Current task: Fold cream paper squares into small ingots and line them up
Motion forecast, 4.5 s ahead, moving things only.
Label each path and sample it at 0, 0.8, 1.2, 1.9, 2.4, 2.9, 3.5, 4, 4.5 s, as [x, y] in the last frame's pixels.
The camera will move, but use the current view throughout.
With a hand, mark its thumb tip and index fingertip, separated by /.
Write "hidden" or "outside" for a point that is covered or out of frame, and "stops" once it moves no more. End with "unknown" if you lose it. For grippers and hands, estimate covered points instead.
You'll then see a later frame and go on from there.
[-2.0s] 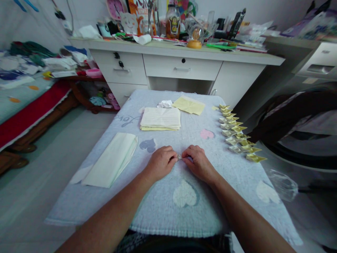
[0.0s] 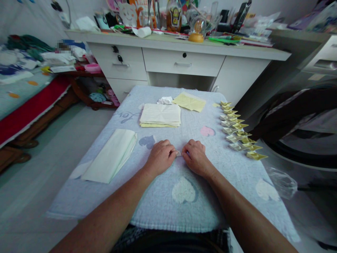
left hand: [177, 152]/[174, 157] [176, 152]/[172, 156] [174, 153]/[171, 155] [177, 155]/[175, 154] [177, 157]/[176, 157] [178, 155]/[179, 151] [178, 151]/[175, 154] [181, 154]/[176, 156] [180, 149]/[176, 149]
right hand: [183, 152]/[183, 155] [180, 152]/[181, 154] [181, 152]/[181, 153] [180, 154]/[181, 153] [181, 158]/[181, 156] [179, 155]/[179, 158] [178, 157]/[180, 158] [180, 152]/[184, 162] [177, 154]/[182, 159]

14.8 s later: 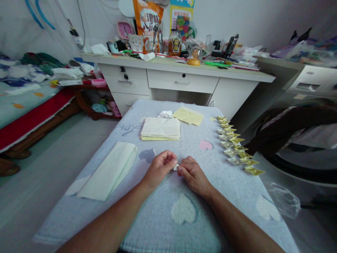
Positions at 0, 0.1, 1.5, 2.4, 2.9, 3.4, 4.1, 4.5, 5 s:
small cream folded paper ingot: [176, 167] [176, 167] [173, 161] [178, 159] stops
left hand: [177, 160]/[176, 161] [178, 162]/[176, 165] [173, 154]/[174, 158] [176, 159]/[175, 156] [174, 157]/[175, 157] [171, 153]/[175, 156] [174, 159]/[174, 156] [172, 157]/[173, 155] [172, 155]/[173, 159]
right hand: [178, 166]/[180, 177] [178, 167]/[180, 177] [178, 165]/[175, 164] [176, 163]/[179, 158] [180, 162]/[181, 157] [183, 159]/[183, 159] [182, 162]/[182, 162] [185, 158]/[182, 160] [178, 164]/[180, 158]

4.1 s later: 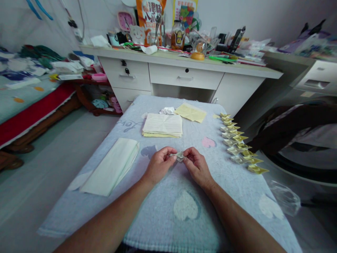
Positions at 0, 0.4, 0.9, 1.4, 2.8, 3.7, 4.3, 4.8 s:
left hand: [177, 157]/[177, 153] [175, 154]/[175, 152] [175, 153]/[176, 156] [177, 156]/[178, 155] [179, 158]/[177, 163] [178, 157]/[175, 161] [180, 160]/[177, 161] [178, 157]/[182, 154]

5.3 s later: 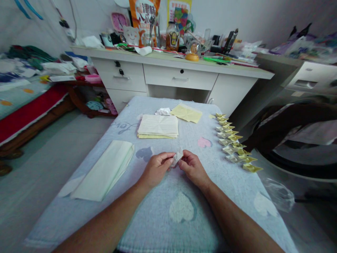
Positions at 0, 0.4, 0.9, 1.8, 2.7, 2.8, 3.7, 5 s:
small cream folded paper ingot: [177, 157] [177, 158] [175, 158] [177, 161] [173, 163] [173, 162] [172, 156] [222, 128]
left hand: [174, 159]/[178, 154] [173, 159]/[179, 156] [173, 160]/[175, 157] [177, 164]/[171, 146] [173, 156]/[173, 156] [173, 156]/[172, 155] [168, 149]/[167, 153] [170, 153]/[170, 156]
right hand: [176, 161]/[177, 161] [178, 161]/[183, 156] [178, 159]/[179, 158] [179, 161]/[178, 163] [176, 160]/[176, 161] [177, 160]/[176, 160] [179, 162]/[181, 157] [228, 125]/[224, 125]

